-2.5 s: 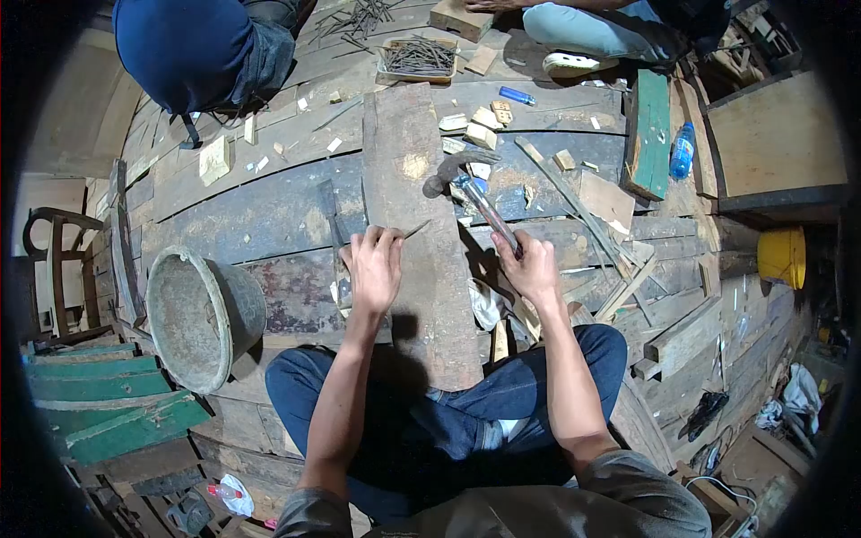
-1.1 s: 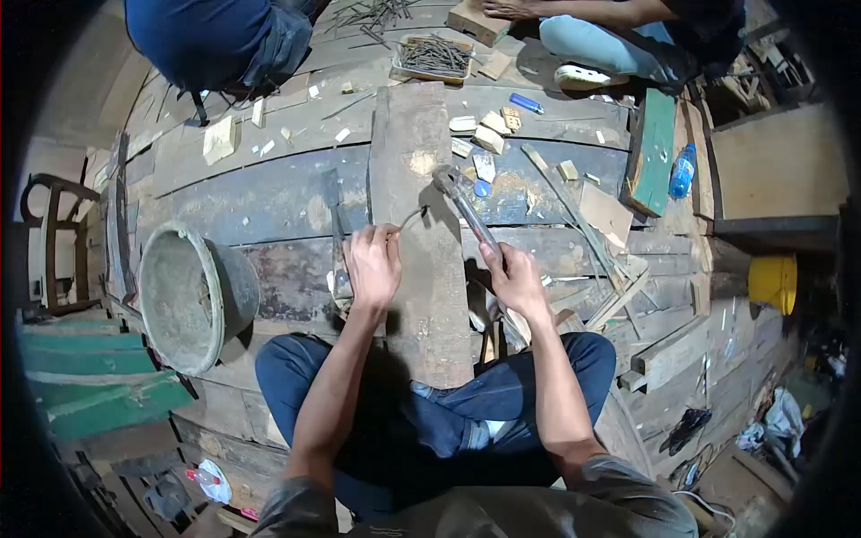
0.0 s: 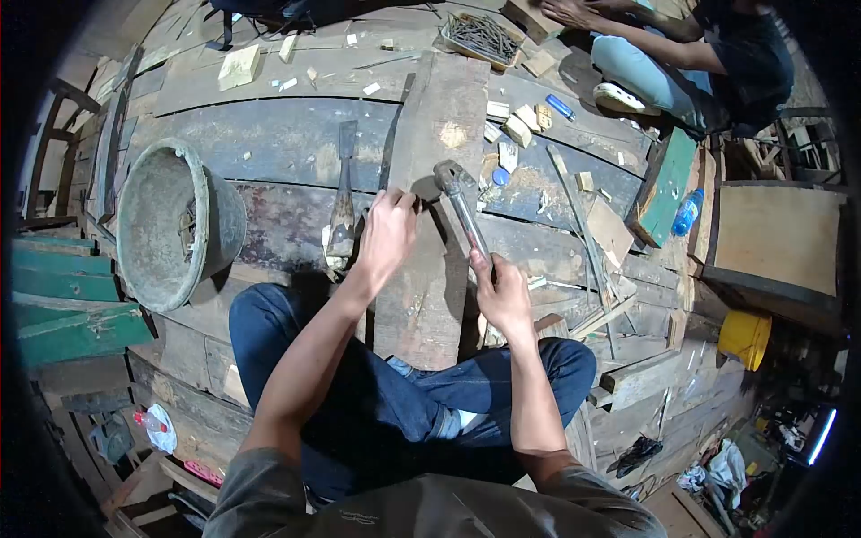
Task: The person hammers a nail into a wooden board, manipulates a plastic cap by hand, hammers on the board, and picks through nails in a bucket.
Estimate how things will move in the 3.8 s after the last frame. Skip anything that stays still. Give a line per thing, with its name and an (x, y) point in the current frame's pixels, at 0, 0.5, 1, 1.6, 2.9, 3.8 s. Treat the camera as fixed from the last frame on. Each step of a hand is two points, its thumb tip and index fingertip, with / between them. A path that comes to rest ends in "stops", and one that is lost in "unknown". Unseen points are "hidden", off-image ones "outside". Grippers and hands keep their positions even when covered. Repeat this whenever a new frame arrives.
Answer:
long metal nail: (424, 204) (417, 197) (416, 194) (419, 196) (421, 191) (418, 185)

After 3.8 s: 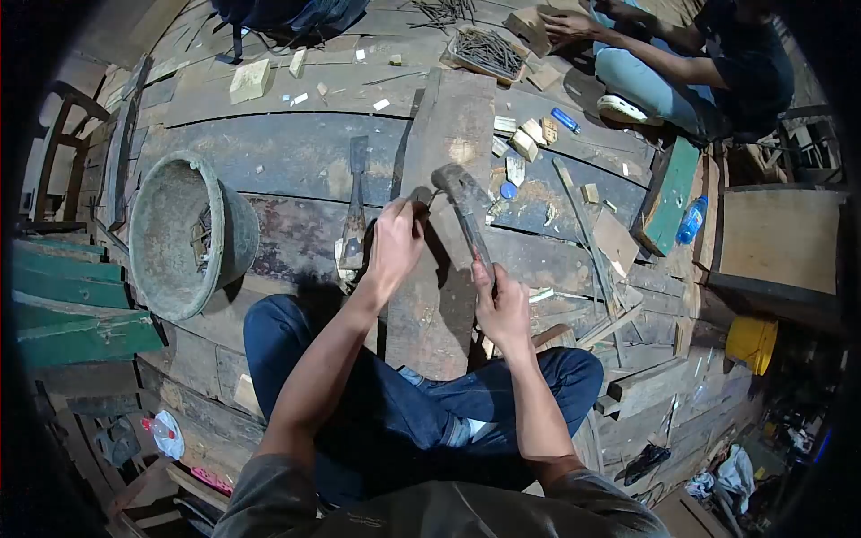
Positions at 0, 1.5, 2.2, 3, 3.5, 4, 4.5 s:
claw hammer: (474, 235) (493, 239) (495, 240) (498, 237) (501, 233) stops
long metal nail: (429, 200) (442, 208) (461, 185) (451, 196) (464, 191) (449, 178) (453, 175)
left hand: (415, 220)/(417, 208) (429, 222)/(425, 216) (437, 201)/(440, 191) (435, 214)/(438, 208) (450, 211)/(452, 202) (438, 192)/(444, 190) (446, 180)/(455, 188)
right hand: (475, 266)/(483, 278) (496, 261)/(499, 275) (498, 261)/(497, 273) (503, 253)/(504, 279) (508, 251)/(506, 268) (505, 248)/(507, 269) (509, 247)/(511, 276)

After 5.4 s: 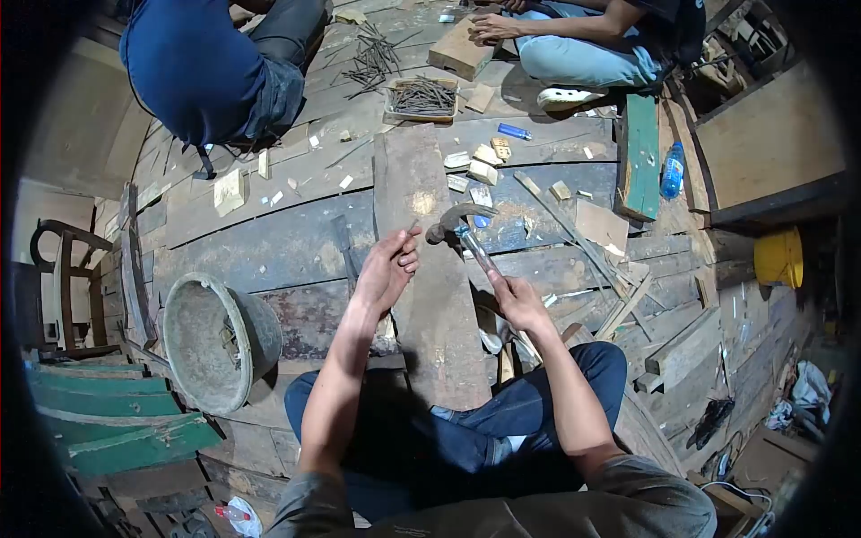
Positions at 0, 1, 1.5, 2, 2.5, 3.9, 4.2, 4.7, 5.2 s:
long metal nail: (413, 227) (412, 229) (415, 239) (414, 237) (412, 236) (392, 245) stops
left hand: (403, 233)/(418, 231) (413, 235)/(428, 228) (414, 231)/(432, 231) (412, 231)/(422, 245) (408, 228)/(431, 234) (383, 224)/(391, 248) (379, 223)/(386, 249) (376, 226)/(387, 253) (382, 228)/(387, 256)

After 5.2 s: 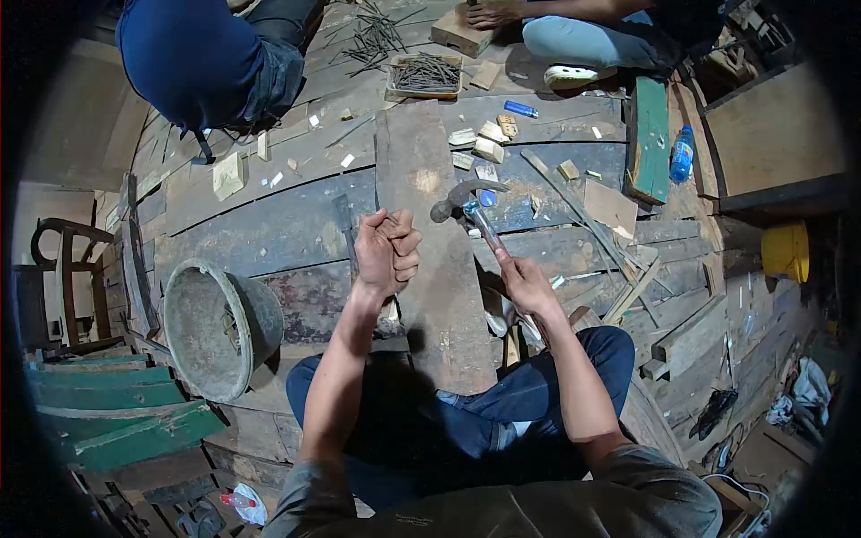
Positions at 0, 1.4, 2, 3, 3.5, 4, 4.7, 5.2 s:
claw hammer: (488, 234) (515, 209) (511, 224) (512, 225) (511, 221) (510, 224) (516, 226) (530, 207)
long metal nail: (391, 222) (383, 214) (393, 217) (410, 225) (423, 240) stops
left hand: (384, 207)/(390, 236) (377, 197)/(385, 223) (387, 201)/(394, 225) (412, 214)/(402, 236) (434, 240)/(412, 251) (435, 246)/(409, 257) (431, 249)/(408, 256) (418, 254)/(407, 251)
right hand: (497, 252)/(510, 284) (518, 235)/(525, 246) (517, 241)/(526, 260) (516, 242)/(527, 257) (516, 239)/(525, 254) (515, 241)/(528, 259) (515, 241)/(530, 261) (524, 230)/(528, 257)

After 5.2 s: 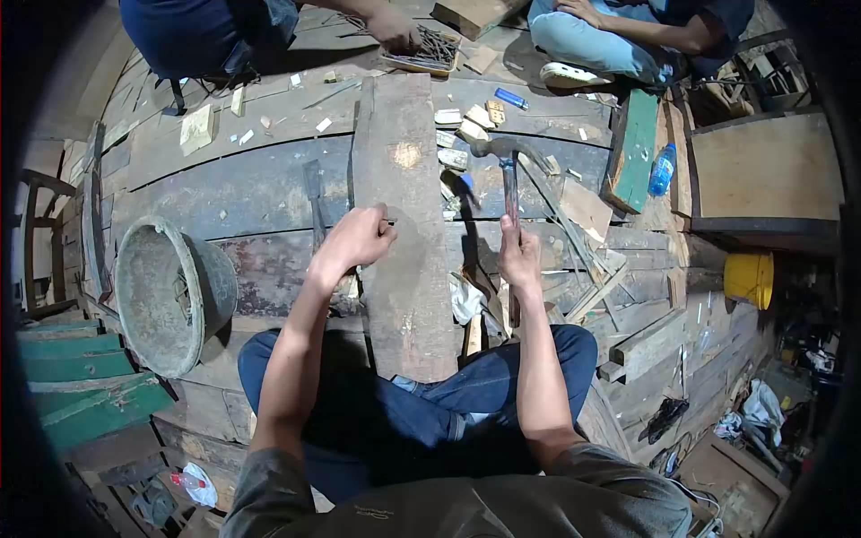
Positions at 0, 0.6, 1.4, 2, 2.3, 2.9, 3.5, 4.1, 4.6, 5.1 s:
claw hammer: (511, 196) (508, 196) (505, 199) (496, 212) (511, 196) (511, 194) (507, 217) (489, 246) (535, 260) (535, 260)
right hand: (503, 219)/(501, 246) (500, 220)/(503, 242) (498, 222)/(505, 237) (495, 225)/(505, 245) (502, 218)/(506, 246) (502, 217)/(505, 235) (508, 239)/(519, 250) (516, 264)/(521, 256) (484, 200)/(487, 189) (470, 188)/(477, 182)

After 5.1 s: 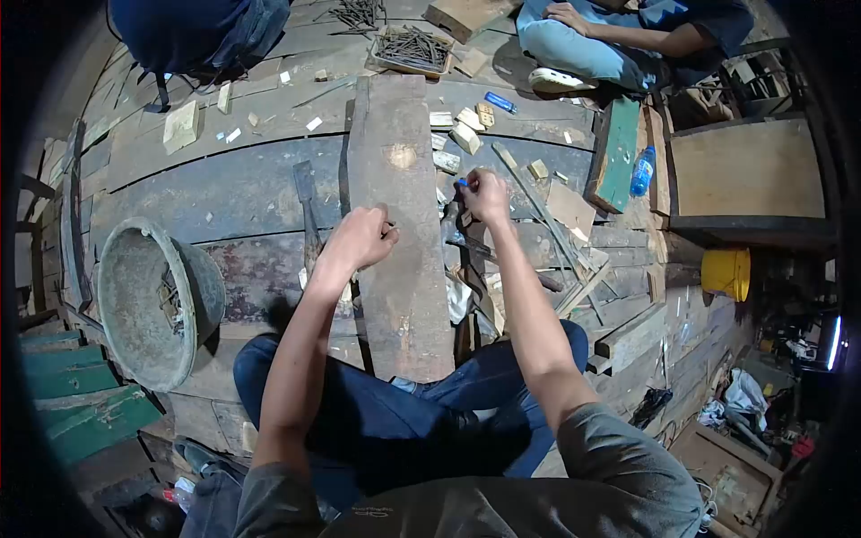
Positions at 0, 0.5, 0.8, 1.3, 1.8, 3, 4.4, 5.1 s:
long metal nail: (390, 225) (391, 220) (404, 209) (418, 218) (425, 221) (431, 230) (424, 216) (423, 223)
blue plastic bottle cap: (463, 183) (499, 222) (479, 218) (446, 226) (452, 230) (458, 234) (449, 231) (449, 230)
left hand: (393, 232)/(380, 227) (397, 229)/(381, 228) (419, 213)/(405, 219) (437, 229)/(434, 225) (442, 232)/(439, 229) (452, 242)/(449, 241) (442, 237)/(436, 219) (439, 234)/(431, 221)
right hand: (462, 189)/(469, 183) (496, 228)/(499, 221) (480, 223)/(481, 212) (454, 239)/(448, 224) (454, 243)/(447, 222) (449, 256)/(451, 231) (456, 235)/(452, 230) (459, 228)/(453, 238)

